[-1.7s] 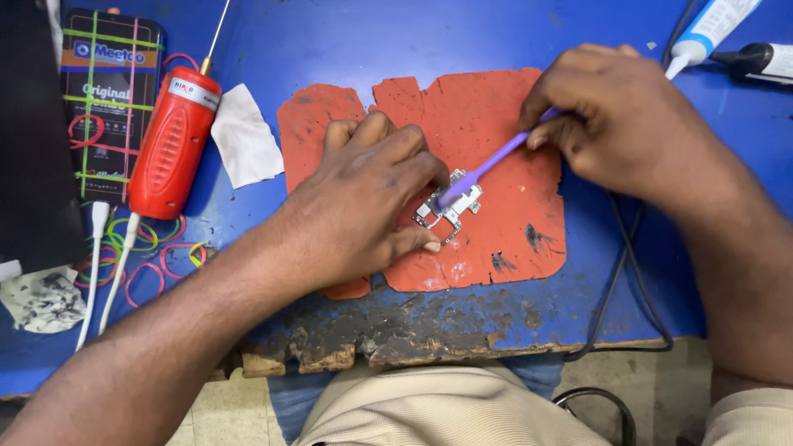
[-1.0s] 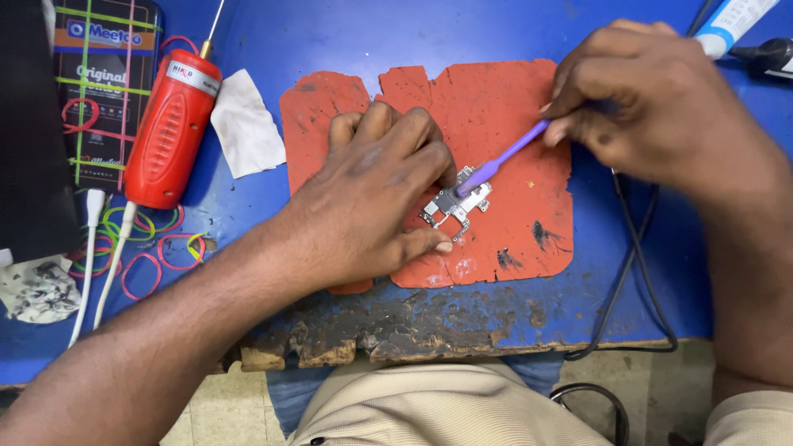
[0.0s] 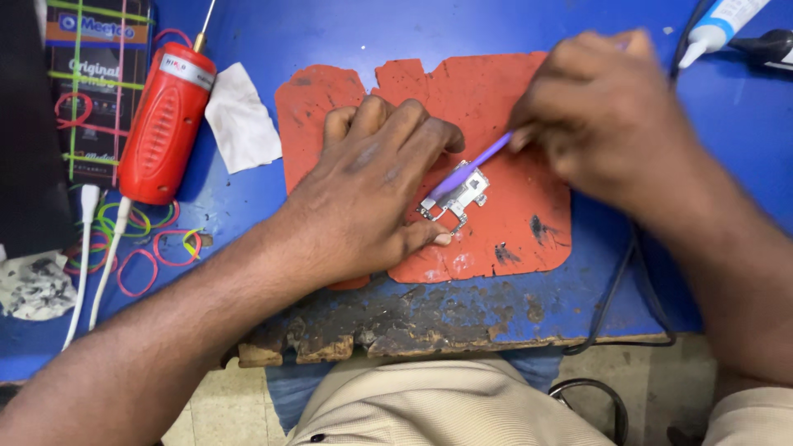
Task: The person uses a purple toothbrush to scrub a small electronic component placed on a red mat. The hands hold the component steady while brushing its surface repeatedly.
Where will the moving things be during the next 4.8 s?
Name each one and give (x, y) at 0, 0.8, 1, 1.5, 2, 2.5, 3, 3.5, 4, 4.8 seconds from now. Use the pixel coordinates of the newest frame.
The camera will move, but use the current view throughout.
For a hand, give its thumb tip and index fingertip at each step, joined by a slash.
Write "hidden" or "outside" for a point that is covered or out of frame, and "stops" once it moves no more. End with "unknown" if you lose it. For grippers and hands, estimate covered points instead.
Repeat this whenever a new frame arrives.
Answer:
purple toothbrush: (472, 166) (488, 166) (476, 185) (499, 155) (483, 163) (472, 167) (484, 160) (465, 175) (494, 146) (483, 172)
right hand: (537, 127)/(524, 129) (545, 137)/(534, 134) (533, 138)/(527, 140) (534, 128)/(539, 116) (548, 132)/(542, 133) (543, 128)/(537, 134) (535, 131)/(527, 128) (533, 132)/(535, 135) (530, 122)/(536, 121) (546, 134)/(540, 138)

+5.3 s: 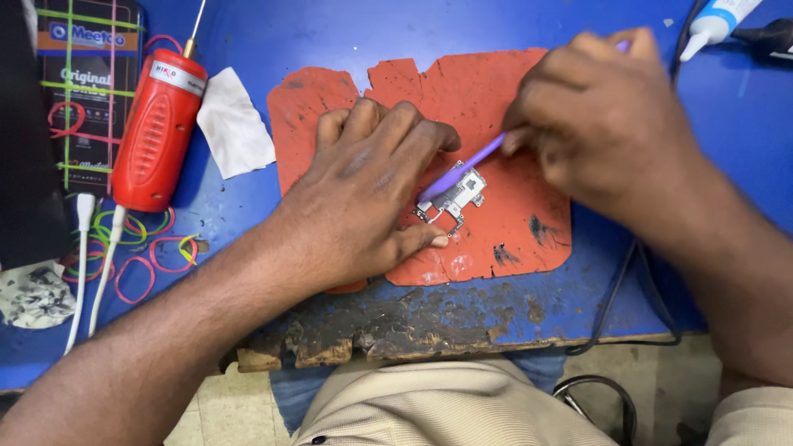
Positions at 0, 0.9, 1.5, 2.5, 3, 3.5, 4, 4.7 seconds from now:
purple toothbrush: (466, 167) (477, 186) (476, 187) (494, 142) (468, 164) (468, 160) (486, 148) (478, 155)
left hand: (438, 246)/(445, 147) (433, 247)/(454, 162) (432, 246)/(456, 162) (429, 240)/(458, 151) stops
right hand: (537, 126)/(550, 127) (538, 145)/(549, 137) (548, 135)/(539, 138) (539, 116)/(555, 113) (537, 125)/(538, 128) (534, 123)/(532, 127) (514, 129)/(524, 118) (532, 126)/(529, 119)

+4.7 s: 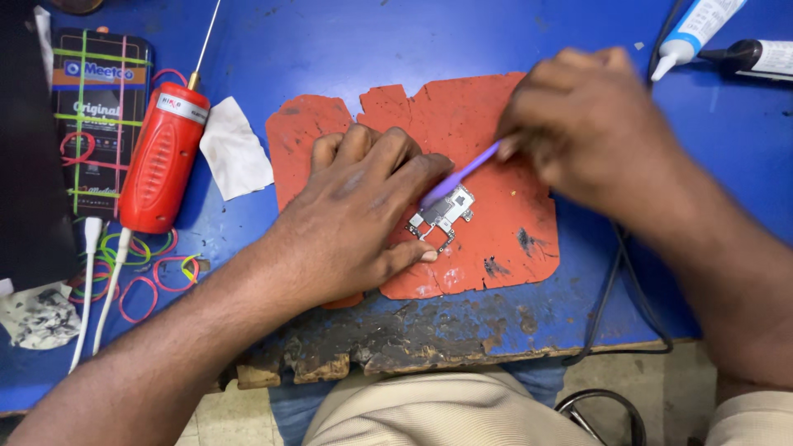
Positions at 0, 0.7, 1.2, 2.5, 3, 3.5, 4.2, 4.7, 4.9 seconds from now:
purple toothbrush: (463, 173) (461, 195) (468, 192) (454, 188) (453, 181) (474, 161) (475, 169) (486, 164) (461, 200)
right hand: (514, 145)/(510, 139) (513, 154)/(514, 155) (532, 148)/(522, 153) (511, 150)/(505, 147) (516, 141)/(511, 145) (507, 137)/(515, 128) (522, 141)/(525, 134) (526, 143)/(529, 141) (518, 157)/(514, 156)

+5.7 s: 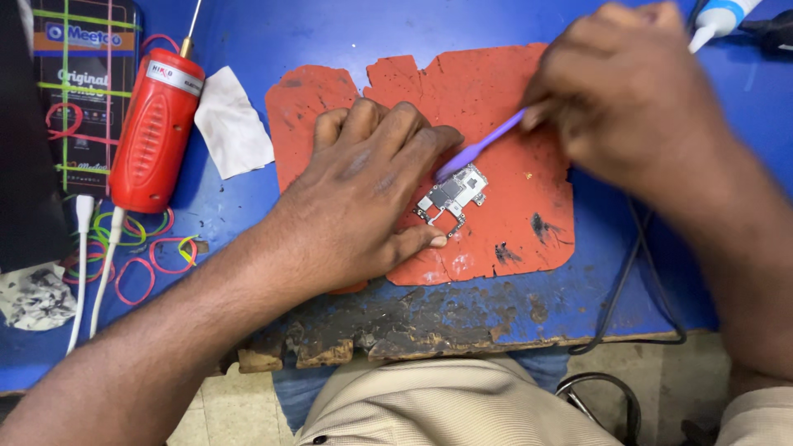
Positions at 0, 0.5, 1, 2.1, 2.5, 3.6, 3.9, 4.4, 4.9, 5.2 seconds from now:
purple toothbrush: (482, 145) (470, 164) (469, 162) (514, 146) (479, 206) (492, 174) (486, 184) (487, 176) (456, 192) (452, 181)
small phone circuit board: (452, 196) (453, 194) (453, 195) (446, 211) (444, 211) (448, 216) (447, 215) (447, 220) (443, 220) (438, 220)
left hand: (434, 243)/(452, 141) (435, 243)/(452, 135) (432, 244)/(448, 139) (402, 232)/(443, 188) (410, 234)/(432, 181) (405, 238)/(429, 187) (406, 239)/(430, 186) (412, 241)/(430, 189) (407, 232)/(416, 181) (387, 227)/(416, 177)
right hand: (526, 112)/(534, 105) (535, 122)/(533, 126) (543, 121)/(536, 121) (563, 106)/(572, 88) (524, 157)/(520, 155) (538, 144)/(537, 135) (531, 155)/(537, 143) (524, 152)/(523, 137) (506, 151)/(505, 147) (499, 148)/(499, 147)

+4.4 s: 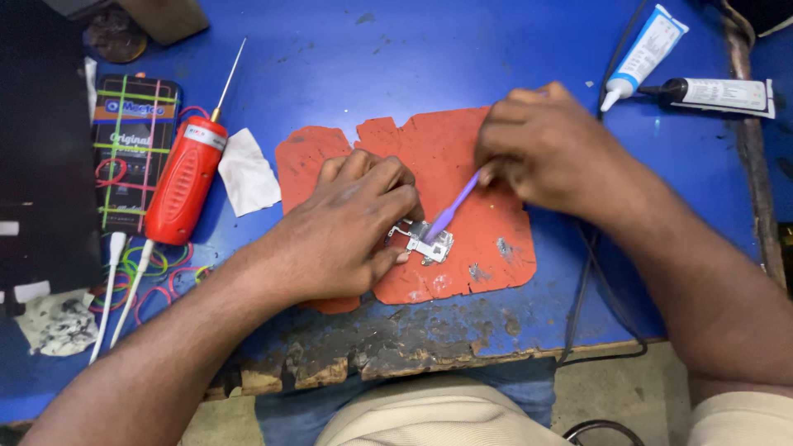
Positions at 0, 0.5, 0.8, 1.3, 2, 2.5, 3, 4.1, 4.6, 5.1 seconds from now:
purple toothbrush: (455, 206) (431, 219) (428, 211) (414, 212) (424, 212) (412, 210) (426, 216) (444, 201) (451, 200) (449, 226)
small phone circuit board: (424, 240) (420, 239) (416, 239) (411, 235) (410, 227) (410, 229) stops
left hand: (396, 259)/(409, 215) (392, 251)/(397, 208) (375, 248)/(396, 205) (370, 226)/(399, 179) (382, 243)/(405, 166) (386, 240)/(404, 169) (358, 239)/(394, 195) (368, 239)/(400, 200) stops
right hand: (482, 185)/(479, 173) (469, 185)/(467, 182) (463, 183)/(461, 182) (449, 184)/(451, 177) (476, 169)/(470, 172) (467, 169)/(466, 170) (475, 173)/(472, 175) (477, 176)/(476, 167) (476, 177)/(481, 170) (505, 193)/(493, 192)

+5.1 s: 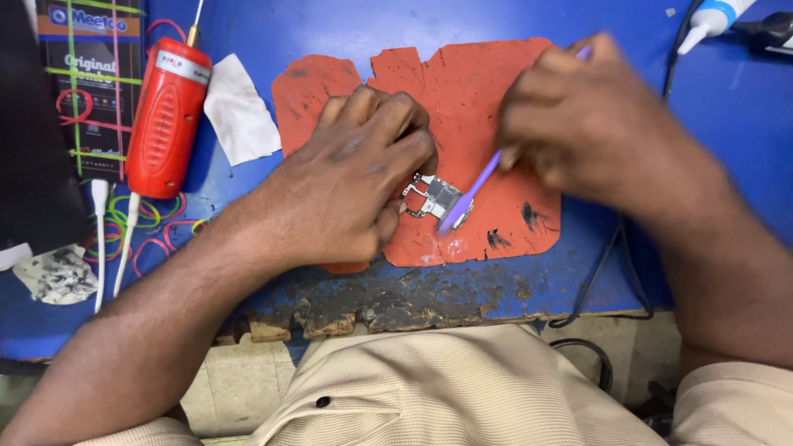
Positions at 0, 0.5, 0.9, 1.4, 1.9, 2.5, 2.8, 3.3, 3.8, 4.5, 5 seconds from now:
purple toothbrush: (473, 190) (469, 206) (490, 175) (472, 208) (488, 175) (480, 176) (480, 168) (471, 165) (439, 195) (470, 151) (443, 197)
right hand: (543, 156)/(531, 157) (524, 163)/(522, 155) (542, 151)/(522, 139) (533, 168)/(524, 159) (534, 137)/(519, 132) (541, 146)/(521, 139) (519, 137)/(518, 127) (525, 141)/(526, 135) (513, 144)/(504, 149) (509, 126)/(512, 120) (516, 151)/(504, 156)

